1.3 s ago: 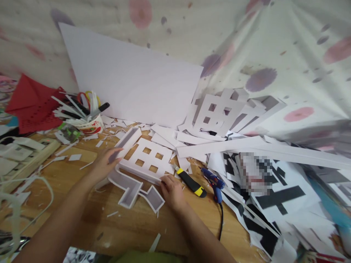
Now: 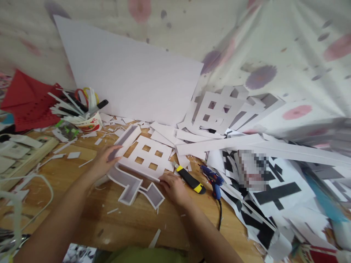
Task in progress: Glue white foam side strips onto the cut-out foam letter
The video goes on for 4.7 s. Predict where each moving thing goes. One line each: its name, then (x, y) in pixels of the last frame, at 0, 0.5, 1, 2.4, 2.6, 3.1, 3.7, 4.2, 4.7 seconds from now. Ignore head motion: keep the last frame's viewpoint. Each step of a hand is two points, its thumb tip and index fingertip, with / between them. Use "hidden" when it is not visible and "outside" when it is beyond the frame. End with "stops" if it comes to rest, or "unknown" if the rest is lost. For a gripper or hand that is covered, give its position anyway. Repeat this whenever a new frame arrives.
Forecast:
blue hot glue gun: (213, 178) (213, 178) (213, 178) (212, 174) (203, 172) (178, 179) (179, 179) (178, 177) (178, 176)
short white foam strip: (140, 170) (139, 170) (139, 170) (156, 152) (155, 154) (152, 155) (153, 156) stops
left hand: (120, 155)/(122, 148) (120, 156)/(121, 147) (120, 156)/(121, 147) (154, 149)/(152, 148) (154, 149)/(152, 149) (153, 149)/(152, 151) (154, 151)/(153, 151) stops
right hand: (161, 181)/(157, 182) (158, 183)/(155, 183) (157, 183)/(154, 183) (206, 176)/(207, 173) (196, 177)/(194, 175) (175, 188)/(171, 180) (174, 187)/(171, 180) stops

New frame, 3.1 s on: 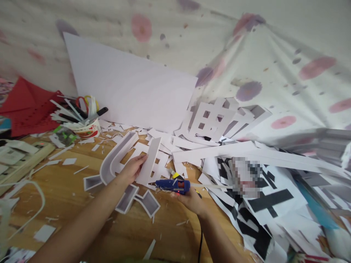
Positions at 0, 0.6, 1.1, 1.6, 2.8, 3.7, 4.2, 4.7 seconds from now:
blue hot glue gun: (174, 186) (174, 185) (174, 184) (174, 182) (185, 170) (194, 158) (194, 159) (191, 162)
short white foam strip: (149, 161) (150, 163) (151, 164) (150, 164) (152, 169) stops
left hand: (150, 156)/(149, 157) (151, 158)/(150, 158) (151, 159)/(151, 158) (151, 160)/(151, 159) (154, 162)/(154, 161) stops
right hand: (171, 194)/(167, 187) (170, 193)/(167, 187) (170, 192)/(168, 186) (170, 191)/(168, 186) (179, 176)/(178, 174) (187, 162)/(189, 167) (187, 162)/(189, 168) (185, 165)/(186, 168)

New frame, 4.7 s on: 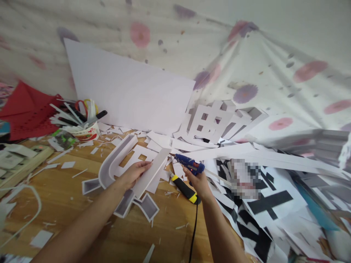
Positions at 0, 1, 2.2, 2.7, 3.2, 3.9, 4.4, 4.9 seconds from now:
short white foam strip: (151, 173) (151, 172) hidden (198, 179) (150, 169) stops

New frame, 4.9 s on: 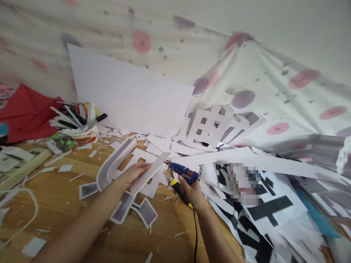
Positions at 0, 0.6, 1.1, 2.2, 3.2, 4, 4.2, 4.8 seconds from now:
blue hot glue gun: (184, 172) (181, 177) hidden (200, 188) stops
short white foam strip: (150, 173) (150, 174) (149, 170) (143, 185) (131, 182) stops
left hand: (153, 167)/(154, 167) (152, 167)/(154, 167) (151, 164)/(151, 164) (140, 177)/(143, 179) (114, 162)/(115, 157) (115, 167)/(117, 161) (115, 167)/(117, 161) (115, 165)/(116, 165)

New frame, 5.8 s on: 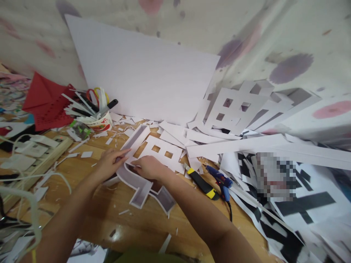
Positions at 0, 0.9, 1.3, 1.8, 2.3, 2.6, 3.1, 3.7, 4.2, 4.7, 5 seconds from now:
short white foam strip: (132, 163) (132, 163) (143, 170) (145, 169) (145, 169) (145, 169) (145, 169) (150, 173) (150, 172) (148, 172) (142, 169)
left hand: (128, 157)/(130, 150) (130, 158)/(133, 156) (132, 161)/(130, 164) stops
right hand: (134, 168)/(132, 168) (134, 169)/(133, 169) (140, 172)/(144, 174) (159, 180)/(167, 189) (160, 181)/(167, 189) (159, 182)/(165, 189) (162, 180)/(162, 185) (171, 187)/(168, 187) (169, 187)/(167, 189) (164, 185)/(162, 183) (148, 176)/(152, 180)

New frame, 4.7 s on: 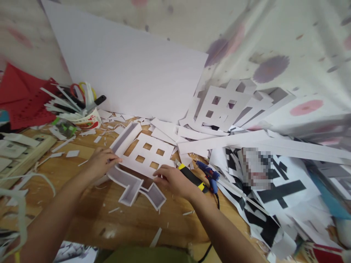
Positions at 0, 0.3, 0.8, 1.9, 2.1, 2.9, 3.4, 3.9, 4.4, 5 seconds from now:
short white foam strip: (138, 169) (133, 166) (132, 166) (124, 163) (124, 164) (140, 168) (114, 169) (117, 174) (115, 174) (119, 174)
cut-out white foam letter: (139, 163) (139, 163) (139, 163) (140, 172) (140, 172) (138, 163) (124, 167) (125, 171) stops
left hand: (122, 159)/(119, 162) (121, 159)/(120, 162) (121, 159)/(120, 162) (114, 151)/(118, 142) (115, 153)/(118, 142) (118, 153)/(117, 152) (107, 140)/(108, 139) (118, 141)/(117, 144) (122, 141)/(124, 144) (117, 142)/(122, 139)
right hand: (154, 180)/(152, 179) (138, 173)/(143, 177) (137, 173)/(144, 179) (120, 165)/(123, 167) (120, 165)/(123, 166) (128, 161)/(128, 155) (169, 170)/(166, 172) (170, 173)/(171, 179) (171, 166)/(168, 167) (187, 149)/(183, 144)

